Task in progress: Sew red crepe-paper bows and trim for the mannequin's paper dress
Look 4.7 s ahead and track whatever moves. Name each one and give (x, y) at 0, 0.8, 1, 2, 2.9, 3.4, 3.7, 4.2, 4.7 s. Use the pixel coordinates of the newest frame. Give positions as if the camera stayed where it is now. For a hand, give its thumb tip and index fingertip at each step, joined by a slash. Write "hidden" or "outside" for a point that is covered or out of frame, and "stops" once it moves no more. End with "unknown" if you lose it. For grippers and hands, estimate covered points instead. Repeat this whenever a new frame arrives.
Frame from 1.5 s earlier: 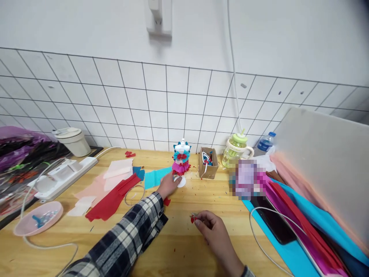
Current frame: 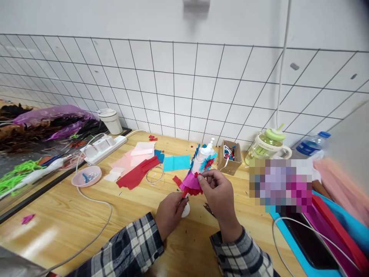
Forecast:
miniature mannequin in a paper dress: (195, 172) (193, 173) (197, 173) (204, 152) stops
short red crepe-paper strip: (177, 180) (177, 180) (177, 180) (177, 180) (181, 185) (191, 210) (190, 209) (195, 199) (197, 200)
black thread snips: (210, 210) hidden hidden (220, 212) (223, 212) (224, 224) stops
left hand: (187, 199)/(185, 205) (187, 199)/(185, 205) (187, 200)/(186, 205) (195, 171)/(197, 170) (178, 183)/(179, 181) (189, 204)/(188, 192) (190, 204)/(188, 193) (148, 176)/(153, 170) (144, 178)/(148, 174)
right hand: (200, 177)/(201, 179) (201, 181)/(201, 179) (199, 183)/(194, 179) (223, 219)/(217, 214) (223, 217)/(219, 211) (199, 240)/(189, 227) (198, 218)/(191, 212) (193, 206)/(195, 193) (200, 205)/(196, 201)

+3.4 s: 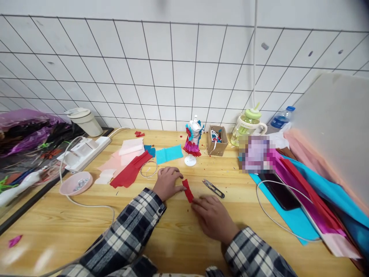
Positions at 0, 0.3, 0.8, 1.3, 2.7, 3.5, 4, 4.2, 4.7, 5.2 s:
short red crepe-paper strip: (188, 191) (187, 191) (190, 181) stops
thin white tape roll: (149, 169) (149, 169) (149, 169) (149, 169) (177, 184) (181, 186) (181, 188) (180, 187) (181, 188) (177, 185)
left hand: (186, 187)/(183, 178) (187, 188)/(184, 179) (142, 171)/(146, 164) (138, 174)/(141, 170) (183, 191)/(182, 175) (184, 201)/(190, 182) (186, 202)/(186, 178) (186, 201)/(185, 177) (188, 203)/(186, 177) (185, 197)/(185, 176)
right hand: (199, 214)/(189, 206) (195, 197)/(189, 193) (190, 188)/(190, 178) (196, 186)/(192, 184) (191, 195)/(182, 190) (191, 190)/(189, 187) (192, 191)/(189, 184) (190, 193)/(187, 188) (187, 197)/(188, 188) (190, 191)/(188, 188)

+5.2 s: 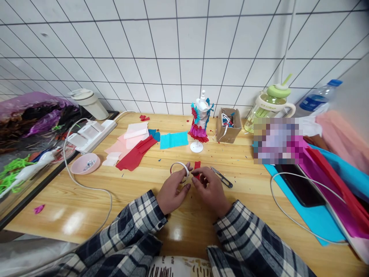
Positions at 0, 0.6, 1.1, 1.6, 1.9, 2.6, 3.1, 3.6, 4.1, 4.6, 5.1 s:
thin white tape roll: (179, 172) (177, 172) (177, 170) (176, 171) (176, 170) (179, 173) (182, 174) (183, 173) (178, 177) (185, 176) (186, 178)
left hand: (189, 185)/(189, 163) (189, 183)/(184, 160) (190, 185)/(174, 157) (186, 182)/(173, 158) (187, 180)/(173, 158) (185, 175)/(179, 161) (182, 176)/(184, 161) (193, 184)/(189, 164) (190, 177)/(191, 182) (191, 179)/(193, 181) (189, 180)/(190, 187)
right hand: (193, 179)/(192, 176) (191, 181)/(190, 181) (189, 182)/(187, 182) (188, 183)/(189, 186) (194, 181)/(194, 175) (190, 186)/(189, 181) (192, 183)/(192, 182) (194, 184)/(193, 184) (193, 182)/(192, 183) (191, 186)/(189, 184) (193, 181)/(192, 178)

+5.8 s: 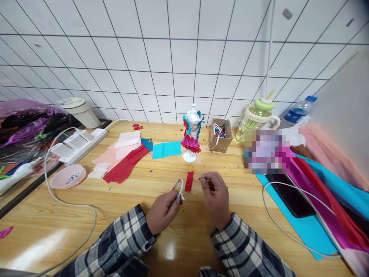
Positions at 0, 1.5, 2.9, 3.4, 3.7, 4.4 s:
left hand: (180, 198)/(181, 204) (185, 198)/(183, 199) (183, 201)/(184, 176) (184, 201)/(178, 173) (185, 202)/(177, 174) (186, 204)/(179, 175)
right hand: (200, 183)/(196, 185) (194, 185)/(191, 187) (193, 188)/(193, 190) (185, 196)/(186, 197) (190, 194)/(188, 193) (186, 201)/(184, 198)

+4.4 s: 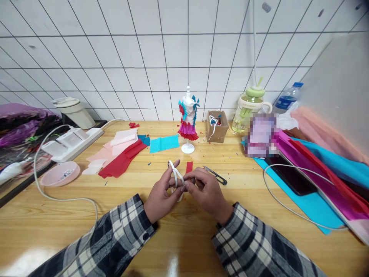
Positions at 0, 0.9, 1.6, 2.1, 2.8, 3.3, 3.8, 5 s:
thin white tape roll: (174, 174) (178, 179) (174, 176) (173, 176) (174, 177) (175, 177) (180, 179) (171, 179)
left hand: (185, 187)/(177, 161) (187, 195)/(185, 167) (185, 192)/(177, 162) (186, 193)/(174, 160) (188, 193)/(176, 162) (188, 190)/(178, 161) (188, 192)/(188, 173) (181, 189)/(187, 171)
right hand: (186, 183)/(183, 181) (184, 181)/(188, 189) (190, 182)/(188, 174) (187, 187)/(183, 184) (187, 185)/(186, 184) stops

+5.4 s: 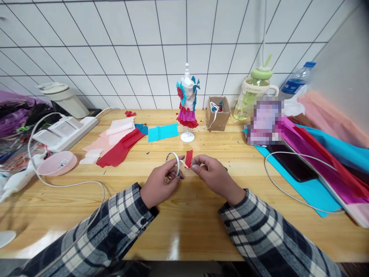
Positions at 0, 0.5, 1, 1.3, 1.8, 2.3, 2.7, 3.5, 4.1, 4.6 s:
thin white tape roll: (174, 165) (179, 170) (183, 167) (177, 160) (179, 162) (177, 163) (182, 170) (171, 176) (161, 167) (155, 162)
black thread snips: (225, 169) (225, 169) (225, 169) hidden hidden hidden hidden hidden (208, 160) (189, 171)
left hand: (178, 178)/(185, 157) (182, 172)/(184, 174) (178, 174)/(189, 160) (174, 168)/(180, 155) (180, 175)/(185, 158) (179, 171)/(186, 160) (180, 175)/(178, 184) (171, 178)/(180, 175) (170, 162)/(171, 165) (164, 158)/(166, 158)
right hand: (192, 168)/(191, 170) (197, 160)/(195, 162) (199, 155)/(201, 157) (207, 150)/(204, 146) (194, 161)/(194, 162) (197, 159)/(200, 163) (202, 157)/(203, 161) (201, 156)/(203, 158) (210, 156)/(216, 154) (186, 174)/(185, 169)

